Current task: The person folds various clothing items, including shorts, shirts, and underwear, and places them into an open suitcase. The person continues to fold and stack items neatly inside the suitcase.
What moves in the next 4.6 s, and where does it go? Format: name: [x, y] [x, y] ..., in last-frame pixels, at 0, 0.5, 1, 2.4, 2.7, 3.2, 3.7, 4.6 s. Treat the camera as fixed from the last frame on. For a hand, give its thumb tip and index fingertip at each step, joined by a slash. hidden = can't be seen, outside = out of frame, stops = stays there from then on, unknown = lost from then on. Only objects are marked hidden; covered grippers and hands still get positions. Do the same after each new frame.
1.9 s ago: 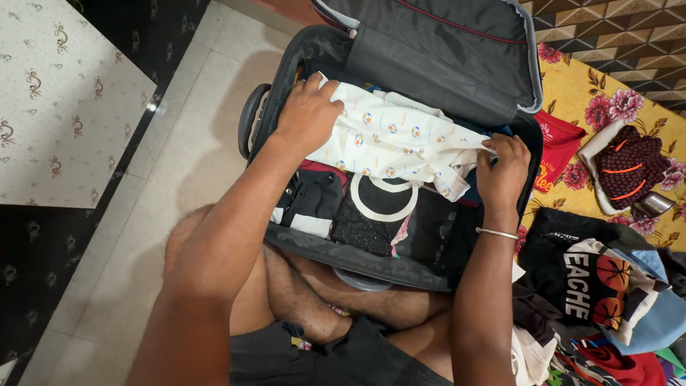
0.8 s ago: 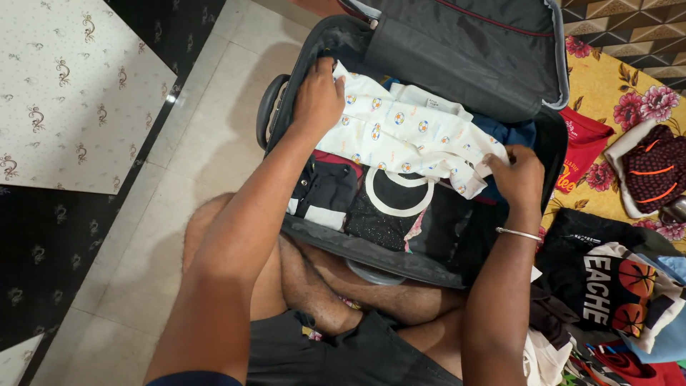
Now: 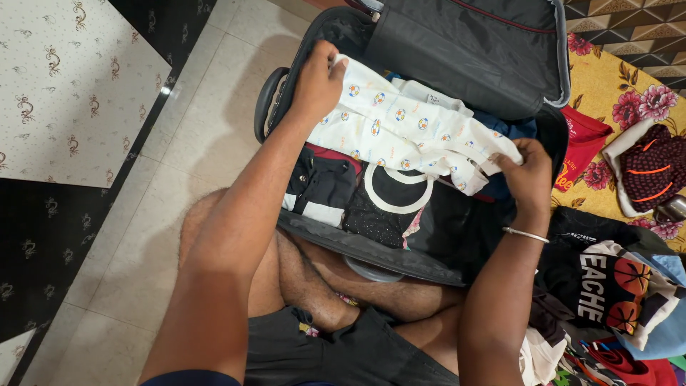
left hand: [344, 63]/[335, 56] [349, 91]/[343, 47] [330, 112]/[330, 106] [318, 102]/[323, 88] [364, 124]/[365, 96] [363, 170]/[381, 106] [360, 166]/[381, 104] [385, 144]/[384, 96]
right hand: [497, 154]/[508, 144] [501, 146]/[521, 136] [499, 144]/[509, 147] [485, 157]/[497, 152] [502, 152]/[513, 154] [473, 182]/[496, 163] [496, 157]/[503, 155] [422, 144]/[451, 114]

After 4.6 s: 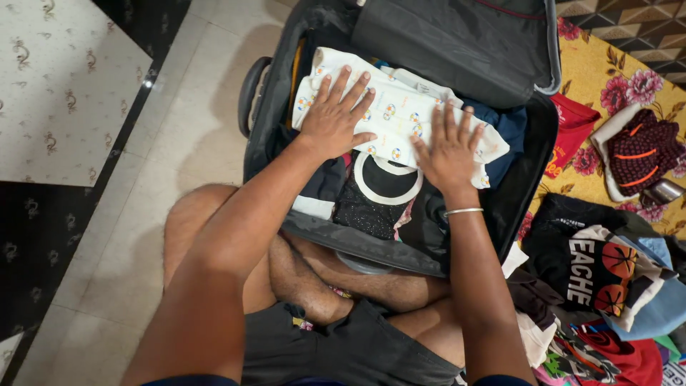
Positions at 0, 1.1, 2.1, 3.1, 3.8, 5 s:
white baby shirt with colorful print: [399, 120] [398, 117] [393, 120] [421, 135] [413, 129] [410, 135]
left hand: [374, 138]/[372, 89] [373, 126]/[373, 86] [349, 107]/[334, 64] [351, 79]/[330, 41] [339, 93]/[335, 77] [342, 97]/[333, 89]
right hand: [412, 137]/[440, 106] [415, 134]/[441, 108] [441, 141]/[474, 117] [382, 112]/[416, 85] [347, 123]/[372, 95] [349, 118]/[375, 92]

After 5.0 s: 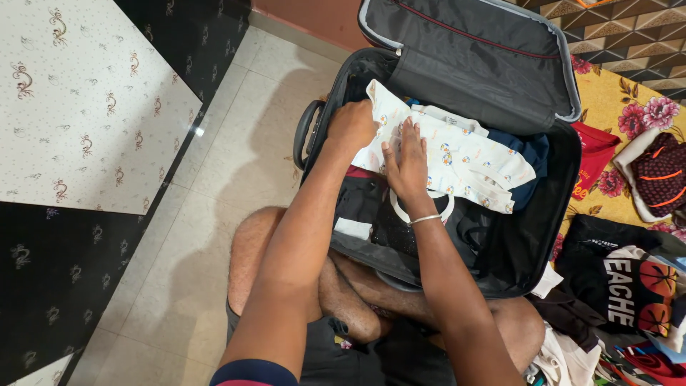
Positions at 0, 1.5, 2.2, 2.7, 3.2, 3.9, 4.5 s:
white baby shirt with colorful print: [439, 157] [460, 162] [461, 163] [464, 163] [464, 166] [472, 174] [482, 178]
left hand: [377, 125]/[367, 118] [409, 154]/[398, 132] [410, 154]/[394, 161] [414, 145]/[407, 147] [443, 177]/[437, 172] [442, 188]/[437, 165] [439, 188]/[436, 165]
right hand: [385, 143]/[407, 120] [424, 142]/[455, 119] [418, 144]/[439, 127] [422, 137]/[436, 122] [457, 151]/[455, 141] [502, 160]/[506, 154] [488, 173]/[503, 169]

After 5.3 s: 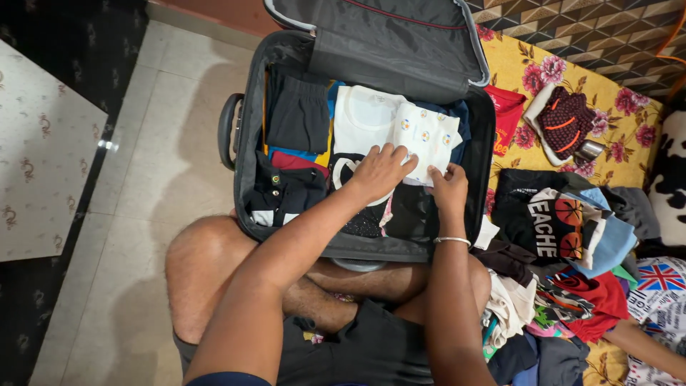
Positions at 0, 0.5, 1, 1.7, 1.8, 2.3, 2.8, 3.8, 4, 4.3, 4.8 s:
white baby shirt with colorful print: [426, 143] [426, 150] [434, 142] [469, 167] [474, 166] [398, 176] [371, 184] [360, 209] stops
plain white sleeveless undershirt: [486, 232] [486, 232] [486, 232] [486, 232] [486, 232] [486, 232] [486, 232] [486, 232] [491, 234] [485, 227] [538, 214]
left hand: [400, 171]/[413, 157] [395, 176]/[397, 169] [413, 145]/[394, 127] [462, 212]/[459, 192] [446, 177]/[440, 149] [376, 155]/[365, 139] [353, 157]/[337, 131] [347, 203]/[339, 161] [333, 203]/[324, 162] [329, 203]/[319, 164] [348, 202]/[343, 174]
right hand: [431, 166]/[442, 164] [438, 171]/[453, 169] [426, 157]/[446, 149] [485, 161]/[467, 145] [490, 161]/[471, 143] [418, 161]/[411, 146] [394, 176]/[409, 154] [495, 245]/[502, 240] [512, 237]/[515, 236] [470, 244]/[474, 238] [561, 241]/[558, 210]

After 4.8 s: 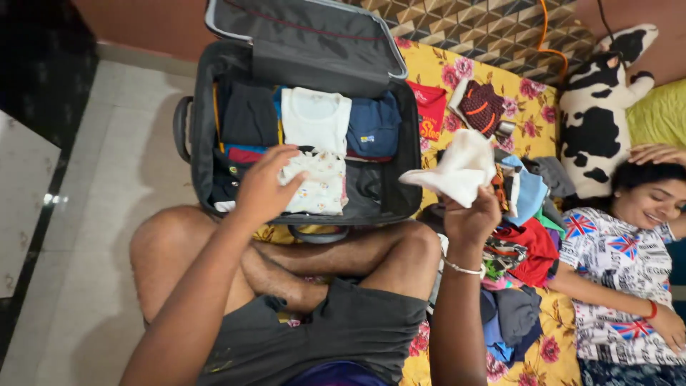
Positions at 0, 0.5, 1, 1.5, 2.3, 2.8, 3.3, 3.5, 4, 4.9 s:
plain white sleeveless undershirt: [461, 169] [358, 187] [307, 179] [306, 203] [326, 185] [318, 141] [357, 191] [347, 175] [372, 172] [316, 153]
left hand: [304, 176]/[298, 154] [328, 172]/[326, 160] [312, 150]/[321, 153] [323, 178]/[327, 185] [338, 164]/[343, 150] [292, 112]/[289, 101] [367, 182]/[375, 165] [332, 156]/[336, 140] [302, 145]/[303, 134] [279, 108]/[282, 104]
right hand: [484, 190]/[478, 167] [401, 176]/[387, 176] [323, 185]/[328, 172] [328, 179]/[333, 162] [339, 177]/[348, 157] [410, 153]/[414, 144] [384, 169]/[385, 159] [424, 168]/[418, 157] [473, 163]/[477, 177] [389, 132]/[389, 130]

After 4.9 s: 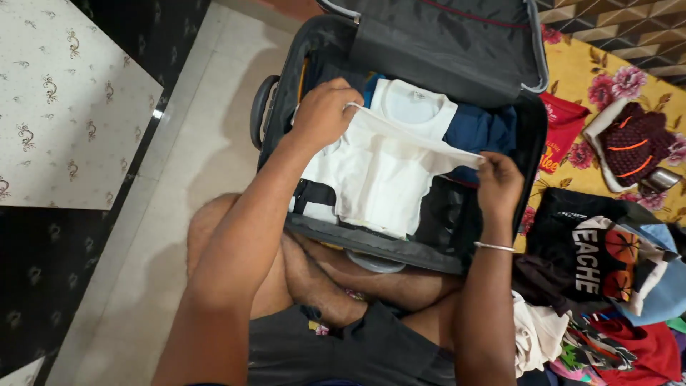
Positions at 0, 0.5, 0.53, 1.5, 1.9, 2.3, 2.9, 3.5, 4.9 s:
plain white sleeveless undershirt: [384, 172] [381, 172] [380, 173] [389, 157] [385, 150] [388, 151] [384, 145] [380, 138] [384, 131]
left hand: [354, 109]/[358, 105] [342, 147]/[336, 135] [343, 142]/[337, 129] [340, 93]/[336, 86] [340, 98]/[338, 78] [349, 183]/[349, 179] [348, 181]/[351, 177] [351, 158]/[360, 152] [333, 149]/[324, 138]
right hand: [481, 157]/[482, 154] [475, 163]/[474, 168] [474, 163]/[474, 166] [472, 142]/[475, 143] [462, 137]/[475, 137] [423, 220]/[426, 211] [423, 208]/[426, 200] [457, 181]/[460, 177] [459, 169]/[462, 165]

